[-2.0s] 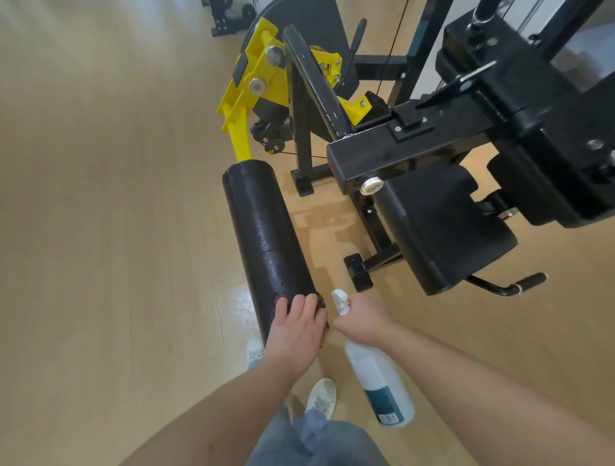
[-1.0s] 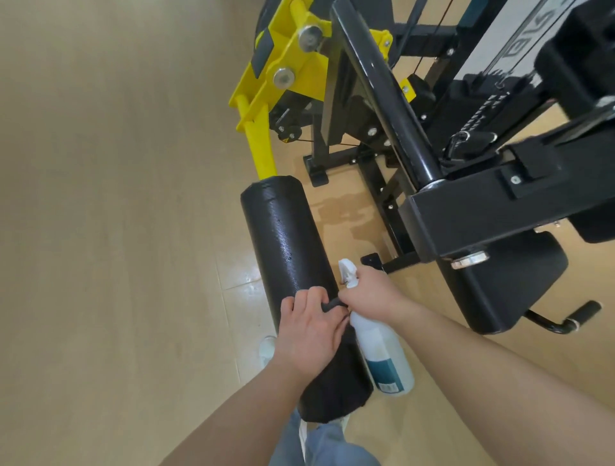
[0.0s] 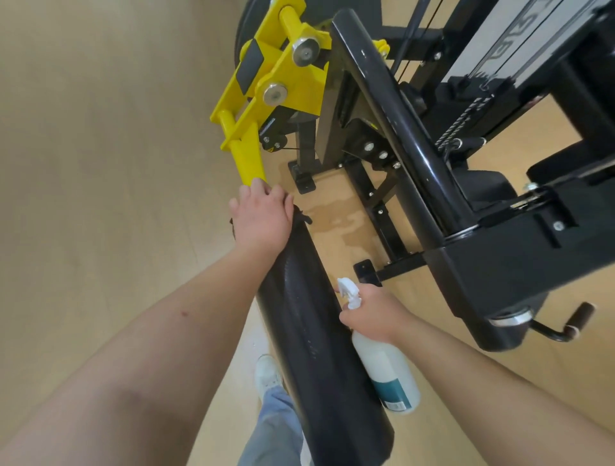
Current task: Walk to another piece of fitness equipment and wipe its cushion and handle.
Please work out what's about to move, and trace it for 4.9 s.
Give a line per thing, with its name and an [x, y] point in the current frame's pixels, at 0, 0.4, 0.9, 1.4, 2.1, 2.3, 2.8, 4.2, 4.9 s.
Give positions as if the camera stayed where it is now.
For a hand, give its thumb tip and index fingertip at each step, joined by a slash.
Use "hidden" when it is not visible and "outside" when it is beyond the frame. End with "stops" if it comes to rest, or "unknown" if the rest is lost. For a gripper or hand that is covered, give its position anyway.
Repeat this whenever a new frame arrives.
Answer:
white spray bottle with teal label: [381, 361] [404, 408] outside outside outside outside outside outside [364, 390]
dark cleaning cloth: [292, 212] [301, 266] [349, 377] outside [313, 465] [306, 455] [299, 433] [290, 417] [252, 235]
left hand: [285, 193]/[275, 199] [314, 271]/[303, 281] [368, 391]/[352, 395] [371, 449]/[360, 464] [298, 428]/[312, 458] [291, 415]/[301, 455] [283, 396]/[295, 435] [270, 385]/[285, 405] [231, 219]/[249, 238]
right hand: [343, 309]/[347, 303] [365, 355]/[353, 339] [407, 427]/[406, 419] outside outside outside [376, 424]/[372, 418] [360, 398]/[366, 400] [328, 313]/[326, 307]

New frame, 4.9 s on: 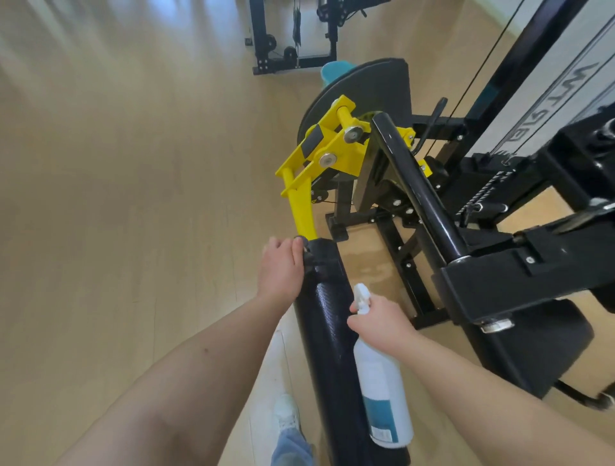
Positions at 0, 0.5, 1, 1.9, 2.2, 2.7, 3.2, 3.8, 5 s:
white spray bottle with teal label: [380, 382] [388, 376] [430, 416] outside [448, 452] [418, 387] [417, 390] [464, 462] [388, 355]
dark cleaning cloth: [304, 252] [320, 245] [337, 315] outside [375, 391] [350, 259] [355, 277] [404, 409] [297, 256]
left hand: [291, 238]/[300, 255] [324, 255]/[321, 254] [347, 326]/[348, 328] outside [369, 355]/[362, 380] [354, 232]/[349, 238] [362, 281]/[358, 275] [412, 420]/[399, 418] [291, 262]/[302, 249]
right hand: [355, 317]/[353, 312] [370, 310]/[371, 309] [404, 351]/[402, 346] [420, 422]/[417, 416] [411, 384]/[403, 369] [391, 333]/[385, 324] [394, 342]/[387, 329] [432, 399]/[423, 379] [358, 312]/[358, 303]

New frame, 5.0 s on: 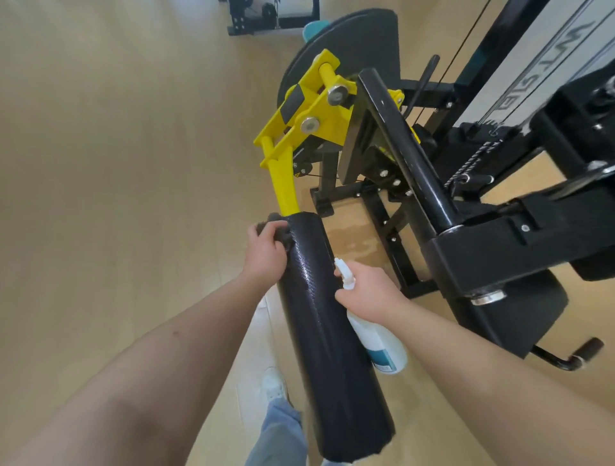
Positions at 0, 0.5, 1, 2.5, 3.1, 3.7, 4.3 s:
white spray bottle with teal label: [375, 332] [391, 369] outside outside outside outside outside
dark cleaning cloth: [278, 233] [288, 280] [332, 399] outside outside outside outside
left hand: [272, 238]/[284, 224] [301, 303]/[294, 265] [343, 444]/[343, 387] outside outside outside [613, 220]/[589, 202]
right hand: [344, 289]/[344, 280] [358, 319]/[353, 305] [395, 429]/[382, 404] outside outside outside outside

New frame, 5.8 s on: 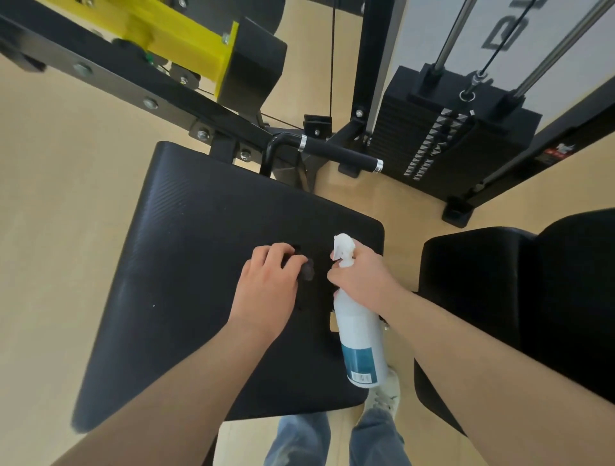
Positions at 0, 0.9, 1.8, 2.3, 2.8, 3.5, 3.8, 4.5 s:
white spray bottle with teal label: [358, 327] [400, 322] [395, 296] [399, 305] [393, 292] [391, 299] [380, 308] [397, 303]
dark cleaning cloth: [299, 270] [329, 239] [350, 235] [344, 251] [346, 234] [338, 220] [305, 267] [348, 252]
left hand: [289, 281]/[298, 258] [351, 262]/[366, 236] [384, 259]/[383, 225] [371, 278]/[378, 246] [372, 253]/[367, 216] [354, 214]/[348, 181] [335, 290]/[332, 248] [379, 277]/[391, 247]
right hand: [332, 270]/[340, 262] [382, 265]/[390, 260] [389, 251]/[398, 247] [391, 257]/[399, 253] [382, 241]/[391, 236] [376, 250]/[382, 245] [364, 257]/[370, 253] [382, 247]/[393, 244]

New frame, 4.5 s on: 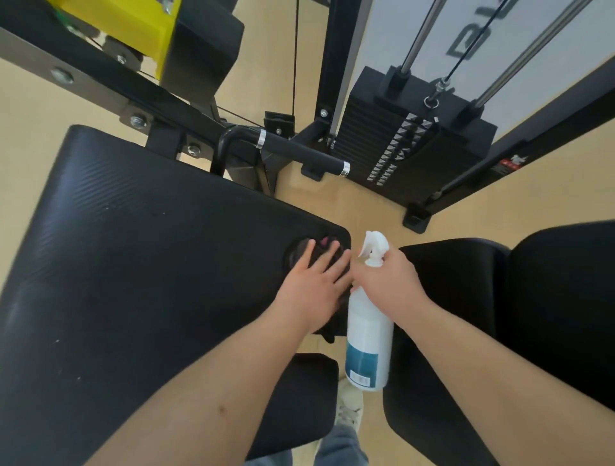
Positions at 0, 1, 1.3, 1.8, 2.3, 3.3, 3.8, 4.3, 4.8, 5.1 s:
white spray bottle with teal label: [369, 325] [354, 318] [312, 302] [306, 290] [327, 289] [326, 291] [295, 280] [262, 253] [294, 209] [292, 196]
dark cleaning cloth: [313, 264] [275, 253] [243, 282] [241, 296] [252, 250] [205, 221] [171, 212] [205, 256] [204, 223] [167, 198]
left hand: [348, 292]/[360, 258] [304, 273]/[301, 229] [282, 307]/[278, 260] [274, 318]/[271, 272] [296, 274]/[283, 222] [234, 227]/[197, 173] [213, 214]/[158, 169] [257, 273]/[240, 223] [254, 237]/[203, 177] [228, 186]/[142, 160]
right hand: [352, 260]/[365, 257] [325, 261]/[332, 250] [254, 251]/[262, 236] [257, 239]/[265, 232] [286, 234]/[293, 218] [286, 237]/[295, 226] [247, 226]/[249, 208] [181, 206]/[199, 201] [230, 165]/[240, 152] [227, 157]/[235, 139]

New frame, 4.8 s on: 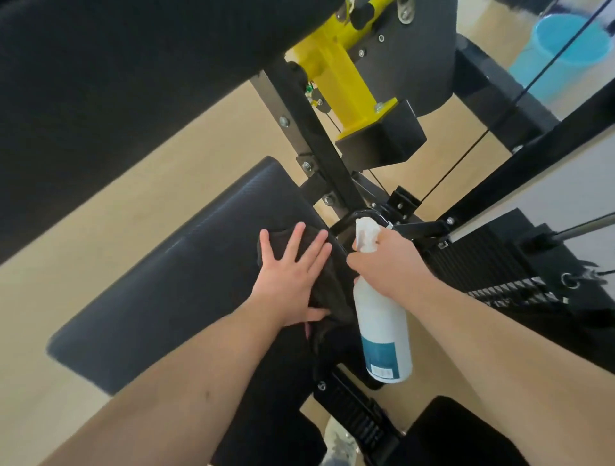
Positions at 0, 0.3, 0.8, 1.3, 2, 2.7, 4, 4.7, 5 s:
white spray bottle with teal label: [381, 316] [384, 302] [370, 283] [359, 274] [355, 277] [337, 284] [336, 314] [357, 298] [352, 291]
dark cleaning cloth: [306, 270] [294, 238] [284, 207] [293, 236] [243, 210] [275, 256] [267, 284] [281, 228] [275, 225]
left hand: [333, 304]/[326, 237] [339, 255]/[296, 204] [321, 216]/[296, 173] [335, 266]/[330, 218] [255, 217]/[219, 185] [305, 275]/[305, 233] [319, 299]/[295, 243] [334, 247]/[314, 193] [322, 246]/[298, 193]
right hand: [354, 253]/[367, 248] [355, 245]/[368, 231] [341, 232]/[350, 225] [329, 222]/[338, 222] [321, 226]/[331, 218] [298, 228]/[304, 220] [296, 253]/[303, 249] [325, 242]/[330, 230] [314, 239]/[320, 226]

